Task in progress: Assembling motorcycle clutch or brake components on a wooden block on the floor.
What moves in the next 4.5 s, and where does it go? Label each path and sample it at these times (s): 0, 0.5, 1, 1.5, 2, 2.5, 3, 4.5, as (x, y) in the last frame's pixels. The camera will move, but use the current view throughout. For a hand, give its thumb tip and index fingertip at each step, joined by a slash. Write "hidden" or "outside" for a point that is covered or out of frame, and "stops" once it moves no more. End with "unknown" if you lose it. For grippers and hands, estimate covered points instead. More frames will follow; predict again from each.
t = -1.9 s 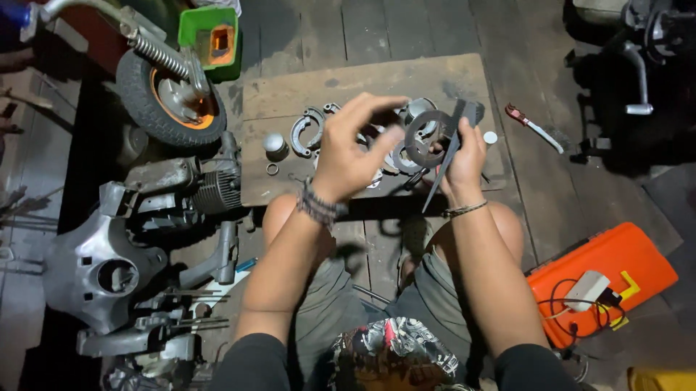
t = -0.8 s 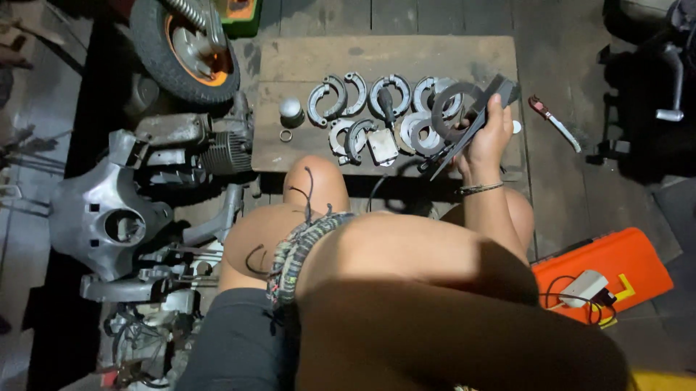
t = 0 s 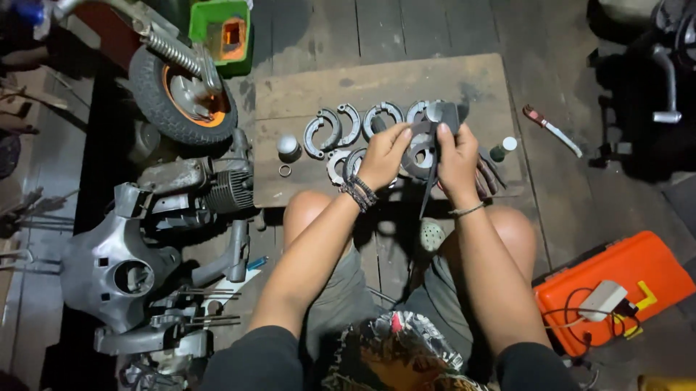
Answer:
brown clutch friction ring: (421, 147) (410, 142) (412, 157) (399, 154) (376, 152) (350, 157) (371, 155) (386, 139)
metal file with dark sandpaper: (440, 141) (425, 134) (429, 134) (418, 146) (389, 133) (363, 144) (386, 130) (402, 126)
left hand: (409, 131)/(417, 126) (398, 131)/(405, 126) (406, 148)/(409, 147) (395, 142)/(395, 146) (365, 139)/(367, 142) (340, 145)/(340, 150) (365, 141)/(365, 147) (377, 133)/(385, 128)
right hand: (442, 124)/(439, 134) (415, 132)/(417, 137) (423, 131)/(422, 138) (412, 145)/(413, 148) (386, 127)/(385, 131) (357, 140)/(358, 145) (385, 125)/(384, 130) (391, 122)/(395, 130)

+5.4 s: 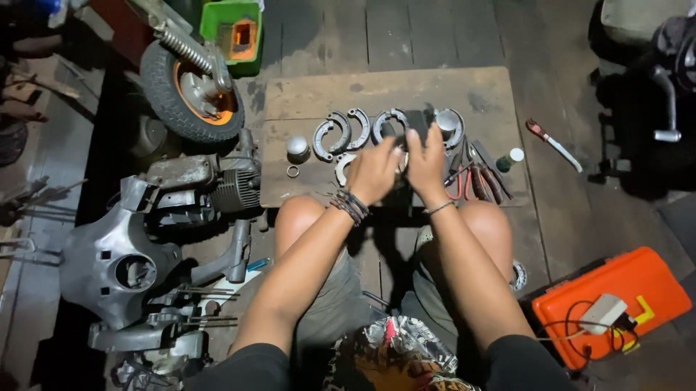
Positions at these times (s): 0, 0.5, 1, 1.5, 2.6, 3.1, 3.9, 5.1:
brown clutch friction ring: (399, 155) (395, 155) (396, 152) (413, 154) (411, 157) (401, 155) (396, 155) (353, 92)
metal file with dark sandpaper: (416, 134) (411, 142) (415, 136) (435, 133) (429, 137) (418, 144) (410, 142) (527, 153)
left hand: (397, 151)/(397, 146) (393, 141)/(392, 138) (398, 144)/(396, 139) (407, 149)/(410, 141) (407, 148)/(409, 140) (402, 148)/(402, 139) (397, 145)/(396, 135) (338, 111)/(351, 94)
right hand: (412, 133)/(413, 132) (406, 139)/(409, 135) (412, 138)/(409, 136) (436, 120)/(432, 121) (427, 131)/(425, 135) (412, 142)/(411, 138) (408, 138)/(405, 139) (531, 152)/(508, 139)

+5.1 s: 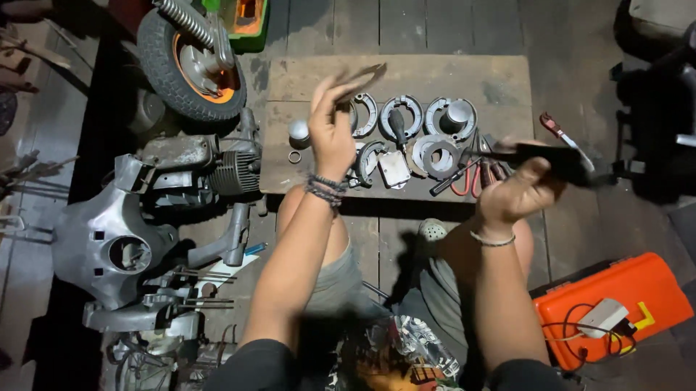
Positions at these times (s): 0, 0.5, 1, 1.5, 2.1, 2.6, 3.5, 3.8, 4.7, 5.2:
brown clutch friction ring: (360, 83) (428, 128) (372, 139) (359, 128) (393, 125) (355, 111) (402, 131) (405, 135) (400, 148) (406, 159)
metal file with dark sandpaper: (544, 160) (467, 136) (428, 127) (415, 116) (432, 112) (435, 122) (443, 122) (442, 121) (439, 130) (433, 132)
left hand: (342, 101)/(357, 85) (428, 141)/(438, 142) (376, 139)/(384, 138) (353, 126)/(362, 127) (391, 123)/(406, 124) (348, 108)/(352, 105) (404, 129)/(413, 131) (406, 130)/(413, 131) (402, 139)/(408, 132) (407, 152)/(415, 143)
right hand: (549, 159)/(524, 143) (454, 134)/(455, 136) (403, 135)/(406, 131) (414, 122)/(418, 123) (432, 121)/(437, 122) (433, 129)/(438, 128) (442, 128)/(446, 128) (440, 131)/(445, 130) (444, 134)/(443, 127) (436, 138)/(436, 130)

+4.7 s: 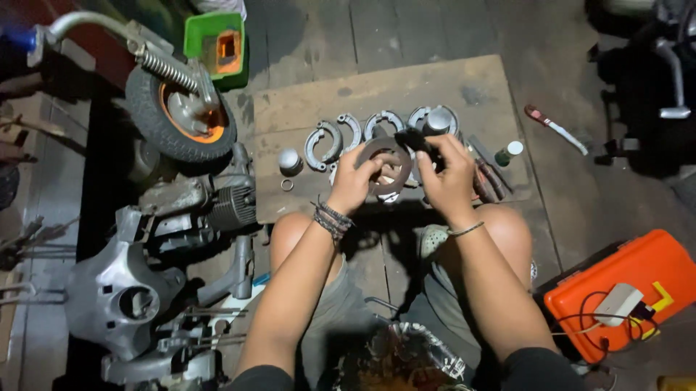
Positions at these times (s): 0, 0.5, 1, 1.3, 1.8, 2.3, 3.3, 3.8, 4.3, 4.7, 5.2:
brown clutch friction ring: (384, 166) (392, 175) (384, 170) (367, 160) (394, 174) (384, 151) (396, 173) (391, 172) (368, 148) (385, 161) (391, 175)
metal file with dark sandpaper: (418, 146) (412, 148) (413, 148) (411, 146) (432, 138) (435, 138) (415, 144) (411, 142) (426, 136) (418, 139) (410, 142)
left hand: (385, 158)/(390, 150) (392, 169)/(399, 159) (385, 163)/(391, 157) (373, 155)/(376, 147) (395, 156)/(400, 152) (379, 142)/(387, 138) (399, 166)/(406, 168) (396, 166)/(404, 164) (361, 142)/(369, 134) (391, 157)/(399, 149) (398, 166)/(403, 165)
right hand: (424, 148)/(421, 142) (416, 153)/(415, 146) (419, 153)/(417, 145) (419, 153)/(417, 146) (421, 149)/(431, 137) (429, 144)/(434, 146) (415, 150)/(416, 135) (411, 150)/(412, 139) (427, 144)/(430, 133) (421, 146)/(421, 133) (414, 150)/(412, 135)

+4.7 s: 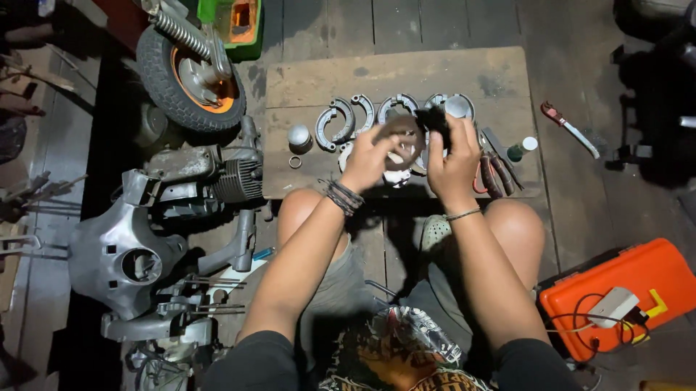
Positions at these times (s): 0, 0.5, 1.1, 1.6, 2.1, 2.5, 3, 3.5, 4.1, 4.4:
brown clutch friction ring: (398, 143) (402, 159) (401, 156) (401, 135) (408, 151) (407, 156) (368, 124) (397, 158) (403, 141) (411, 154)
metal file with dark sandpaper: (435, 124) (426, 127) (448, 132) (448, 130) (446, 133) (436, 131) (438, 128) (440, 130) stops
left hand: (405, 140)/(413, 133) (410, 150)/(415, 150) (400, 141)/(407, 146) (399, 122)/(410, 124) (417, 140)/(421, 145) (412, 148)/(417, 150) (361, 113)/(370, 108) (399, 145)/(405, 138) (399, 130)/(411, 125) (414, 144)/(424, 143)
right hand: (437, 131)/(438, 117) (429, 135)/(429, 119) (424, 143)/(437, 134) (445, 128)/(450, 124) (443, 134)/(449, 130) (437, 134)/(441, 130) (438, 135)/(441, 131) (423, 140)/(436, 130) (437, 130)/(442, 128) (437, 135)/(446, 134)

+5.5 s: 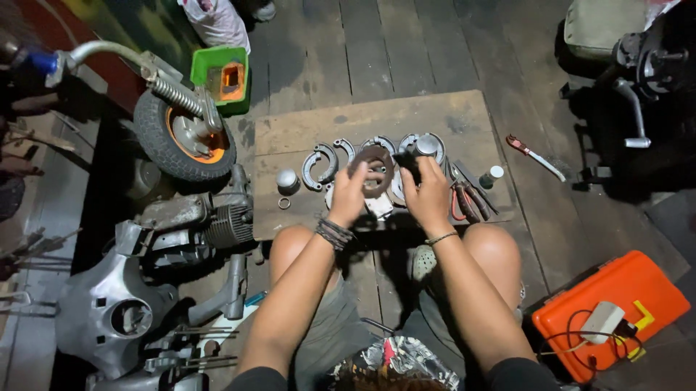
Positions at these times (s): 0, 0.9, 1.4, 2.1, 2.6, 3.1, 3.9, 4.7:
brown clutch friction ring: (372, 172) (394, 179) (390, 187) (368, 174) (399, 183) (392, 183) (384, 187) (391, 196)
metal file with dark sandpaper: (408, 164) (427, 161) (414, 167) (417, 159) (438, 163) (416, 165) (406, 167) (399, 171)
left hand: (365, 160)/(378, 159) (388, 163)/(396, 157) (394, 173)/(400, 172) (357, 158)/(368, 156) (409, 174)/(411, 179) (387, 165)/(397, 165) (381, 167)/(392, 169) (390, 183)/(394, 190)
right hand: (404, 170)/(409, 165) (421, 162)/(422, 156) (415, 170)/(417, 163) (416, 164)/(416, 164) (422, 160)/(428, 159) (416, 168)/(416, 165) (410, 172)/(408, 165) (403, 173)/(403, 166)

